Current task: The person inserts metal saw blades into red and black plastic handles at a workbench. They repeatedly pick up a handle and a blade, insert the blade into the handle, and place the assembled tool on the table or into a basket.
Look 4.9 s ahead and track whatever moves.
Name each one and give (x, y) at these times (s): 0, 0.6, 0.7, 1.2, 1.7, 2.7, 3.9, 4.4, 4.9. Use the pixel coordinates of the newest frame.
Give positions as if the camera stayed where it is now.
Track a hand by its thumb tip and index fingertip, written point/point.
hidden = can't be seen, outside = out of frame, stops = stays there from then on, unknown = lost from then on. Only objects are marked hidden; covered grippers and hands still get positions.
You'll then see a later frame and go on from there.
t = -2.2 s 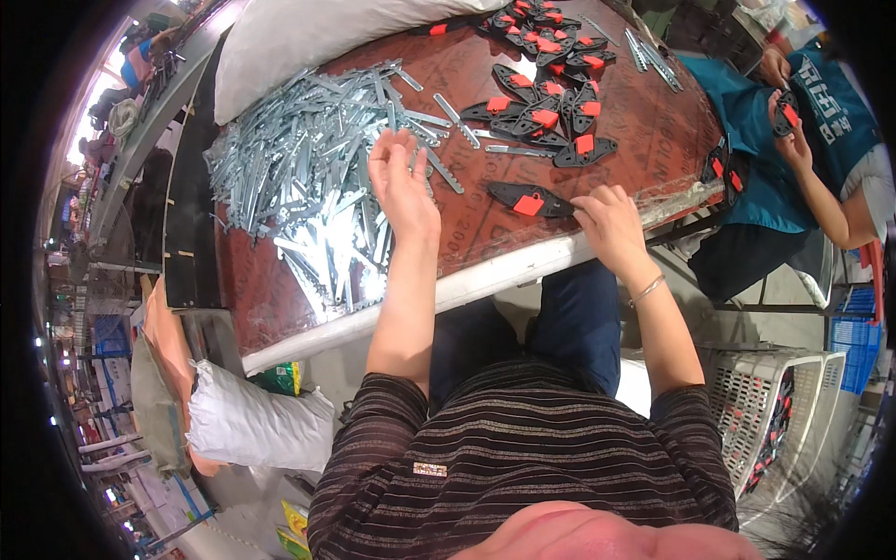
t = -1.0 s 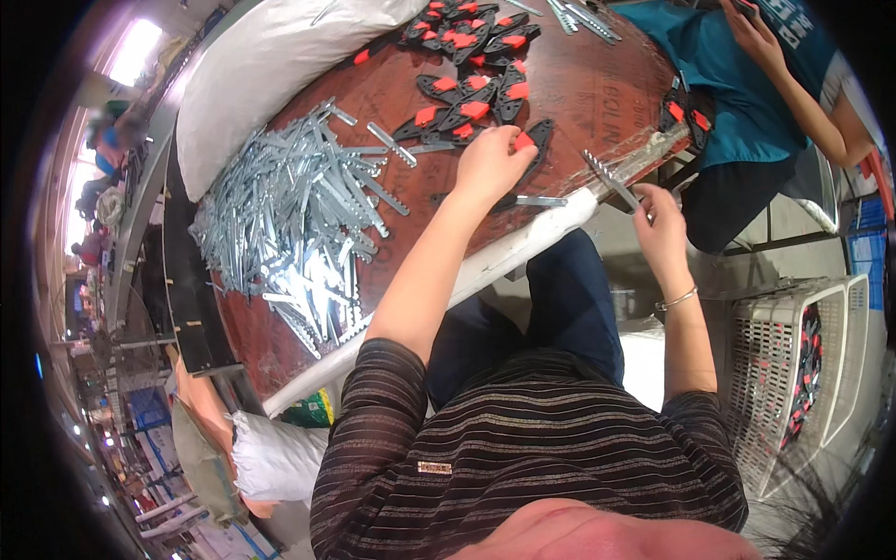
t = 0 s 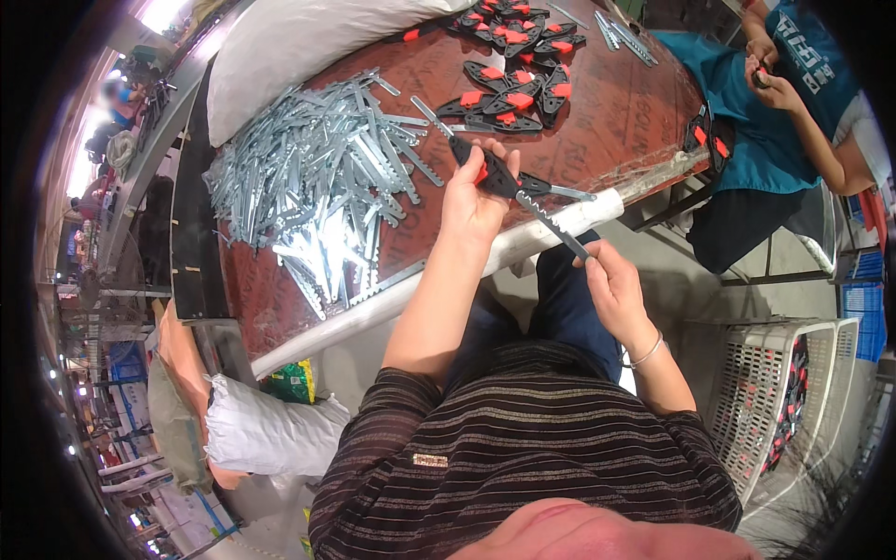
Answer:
black and red plastic handle: (484, 167) (484, 184) (484, 185) (495, 183) (492, 190) hidden (541, 153) stops
black and red plastic handle: (515, 102) (515, 102) (515, 102) (515, 102) (515, 102) (515, 102) (495, 119) (477, 157) (494, 170)
metal saw blade: (552, 225) (549, 234) (548, 234) (560, 235) (545, 227) hidden (589, 178) stops
metal saw blade: (431, 116) (431, 116) (431, 116) (431, 116) (431, 116) (427, 127) (632, 190) (596, 214) (580, 224)
left hand: (473, 147)/(476, 144) (468, 165)/(478, 163) (466, 165)/(474, 162) (457, 174)/(493, 150) (464, 182)/(492, 159) (409, 171)/(402, 161) (480, 110)/(503, 99) (454, 164)/(475, 131) (478, 177)/(487, 143)
right hand: (591, 260)/(583, 262) (591, 264)/(582, 268) (591, 264)/(582, 267) (582, 253)/(568, 263) (555, 230)/(544, 246) (444, 137)/(451, 131) (641, 192)/(641, 188) (616, 217)/(618, 215) (577, 217)/(580, 213)

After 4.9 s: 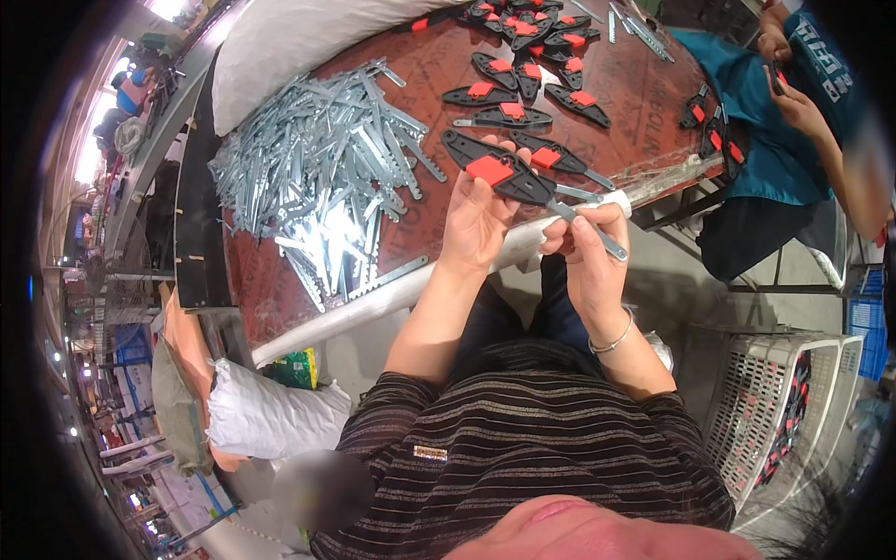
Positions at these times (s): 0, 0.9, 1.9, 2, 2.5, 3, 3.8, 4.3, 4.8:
black and red plastic handle: (497, 168) (462, 165) (525, 156) stops
black and red plastic handle: (512, 116) (512, 116) (512, 116) (512, 116) (512, 116) (514, 114) (467, 120) (451, 155) (473, 200)
metal saw blade: (584, 228) (545, 204) (581, 181) (577, 166) (588, 182) stops
metal saw blade: hidden hidden hidden (427, 166) (415, 162) (654, 152) (561, 200) (517, 235) (563, 192)
left hand: (480, 176)/(491, 140) (443, 178)/(462, 140) (435, 168)/(438, 146) (408, 168)/(397, 151) (403, 174)/(387, 162) (495, 120)/(508, 94) (449, 121)/(475, 103) (429, 169)/(453, 127) (438, 182)/(492, 152)
right hand: (581, 221)/(584, 216) (571, 218)/(562, 204) (574, 187)/(576, 171) (572, 173)/(572, 158) (430, 158)/(441, 149) (635, 152)/(637, 149) (589, 230)/(567, 229) (553, 262)/(533, 265) (594, 227)/(576, 224)

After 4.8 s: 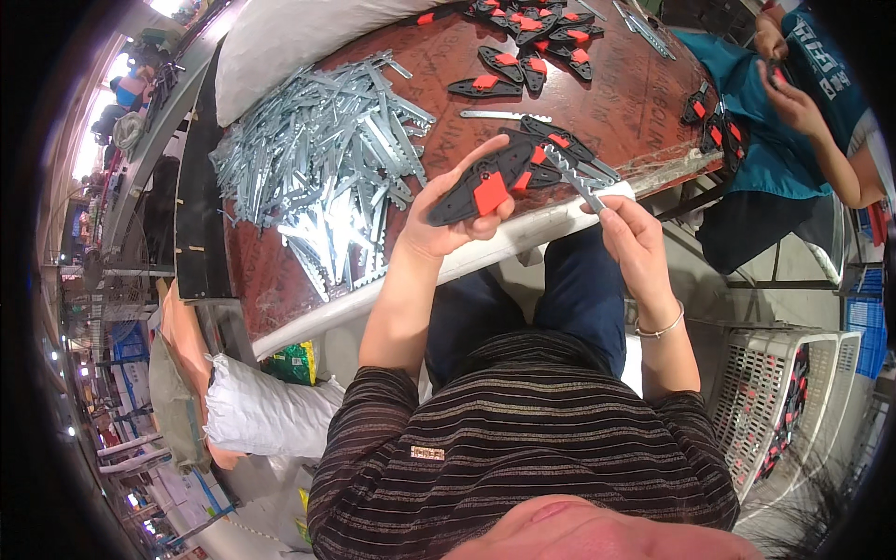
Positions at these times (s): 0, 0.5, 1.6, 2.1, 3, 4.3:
black and red plastic handle: (483, 186) (468, 197) (485, 174) (512, 180) (538, 122) (538, 122)
metal saw blade: (574, 179) (563, 196) (548, 226) (567, 180) (589, 124) (589, 124)
metal saw blade: hidden hidden hidden hidden (424, 169) (606, 165)
left hand: (450, 167)/(503, 140) (437, 173)/(502, 159) (450, 172)/(489, 141) (483, 175)/(511, 149) (401, 160)/(390, 151) (487, 104)/(476, 73)
right hand: (603, 214)/(585, 212) (600, 223)/(582, 225) (562, 236)/(544, 248) (523, 219)/(536, 204) (435, 180)/(446, 159) (610, 155)/(610, 161)

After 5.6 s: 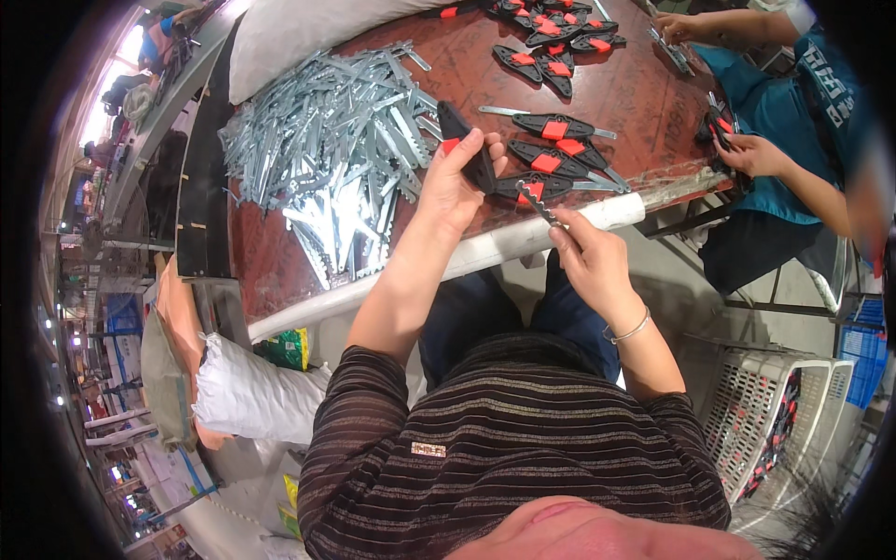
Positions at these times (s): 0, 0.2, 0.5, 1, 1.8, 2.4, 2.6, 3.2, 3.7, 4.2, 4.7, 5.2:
black and red handle with blade fitted: (532, 188) (532, 188) (532, 188) (532, 188) (532, 188) (532, 188) (532, 188) (532, 188) (532, 188) (532, 188) (511, 154) (640, 139)
black and red plastic handle: (547, 160) (547, 160) (547, 160) (547, 160) (547, 160) (547, 160) (547, 160) (547, 160) (547, 160) (560, 134) (515, 151) (624, 129)
black and red plastic handle: (553, 126) (553, 126) (553, 126) (553, 126) (553, 126) (562, 141) (564, 145) (586, 124) (600, 121) (567, 132) (517, 149) (613, 121)
black and red plastic handle: (466, 147) (474, 155) (490, 157) (495, 159) (497, 175) (552, 122) (556, 111) (586, 117) (600, 114) (568, 126) (517, 144) (618, 121)
left hand: (477, 133)/(479, 130) (480, 137)/(482, 133) (488, 147)/(504, 140) (470, 159)/(501, 133) (470, 169)/(497, 152) (495, 199)/(513, 196) (494, 194)/(504, 187) (491, 176)/(495, 159) (495, 171)/(506, 155) (495, 172)/(501, 155) (486, 169)/(483, 150) (463, 159)/(485, 142)
right hand: (556, 235)/(556, 218) (548, 242)/(548, 225) (545, 240)/(542, 228) (544, 237)/(553, 193) (512, 210)/(533, 156) (566, 138)/(567, 107) (568, 134)/(578, 104) (593, 141)/(608, 119) (606, 141)/(621, 118) (576, 152)/(591, 124) (530, 173)/(537, 140) (625, 160)/(657, 134)

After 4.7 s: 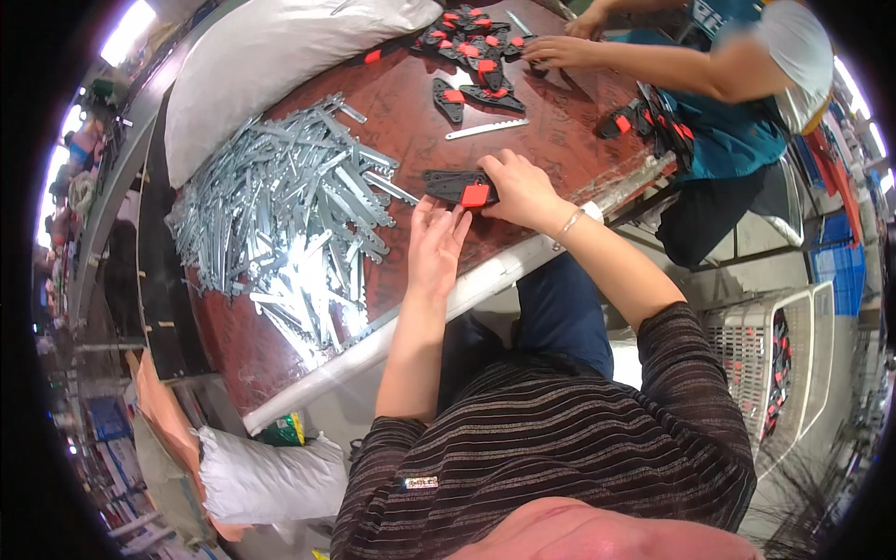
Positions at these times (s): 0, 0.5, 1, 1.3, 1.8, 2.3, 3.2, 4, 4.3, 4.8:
black and red handle with blade fitted: (469, 195) (579, 151) (795, 283) (776, 326) hidden hidden hidden hidden hidden hidden
black and red plastic handle: (469, 189) (569, 146) (796, 282) (778, 325) hidden hidden hidden hidden hidden hidden
black and red plastic handle: (468, 185) (562, 141) (798, 281) (780, 324) hidden hidden hidden hidden hidden hidden
black and red plastic handle: (466, 181) (561, 138) (799, 280) (782, 323) hidden hidden hidden hidden hidden hidden
bunch of black and red handles with blades: (669, 126) (669, 126) (669, 126) (669, 126) (669, 126) (659, 121) (673, 140) (651, 117) (649, 114) (668, 135)
left hand: (445, 214)/(437, 195) (420, 209)/(437, 186) (410, 208)/(433, 184) (421, 208)/(441, 185) (417, 219)/(437, 189) (431, 222)/(449, 194) (434, 223)/(450, 197) (428, 223)/(445, 194) (426, 216)/(444, 192) (416, 208)/(435, 186)
right hand: (486, 206)/(486, 173) (580, 176)/(605, 144) (785, 285)/(799, 289) (790, 312)/(808, 326) (684, 163)/(699, 151) (654, 121)/(666, 123) (667, 147)/(683, 129) (641, 138)/(654, 115) (651, 136)/(663, 124) (655, 154)/(673, 137)

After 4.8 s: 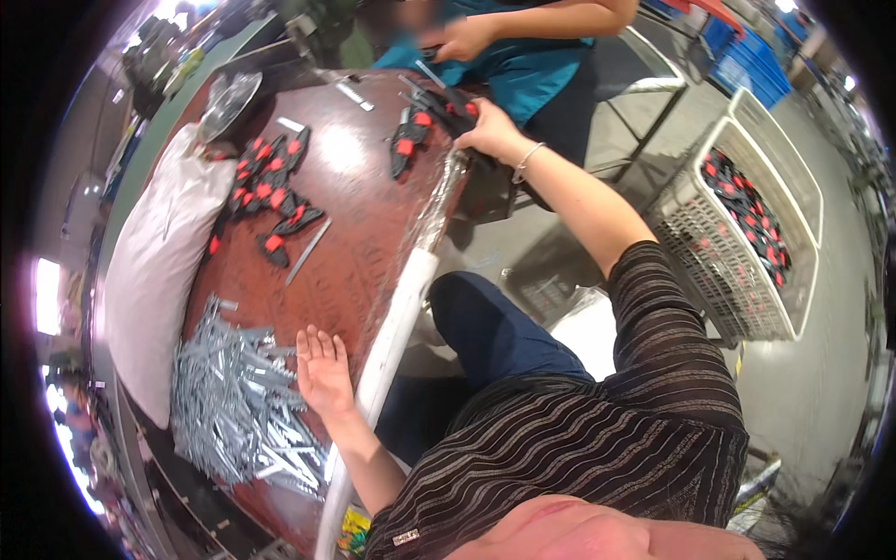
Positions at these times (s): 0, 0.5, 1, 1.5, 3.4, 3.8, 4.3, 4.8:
bunch of black and red handles with blades: (456, 115) (592, 233) (726, 165) hidden hidden hidden hidden hidden
bunch of black and red handles with blades: (407, 140) (407, 140) (407, 140) (407, 140) (461, 114) (468, 114) (457, 121) (429, 124)
right hand: (455, 144)/(464, 111) (588, 253)/(590, 217) (719, 171)/(729, 171) (502, 170)/(502, 160) (455, 108)/(470, 91) (470, 101)/(485, 78) (464, 124)/(479, 91) (438, 148)/(460, 114)

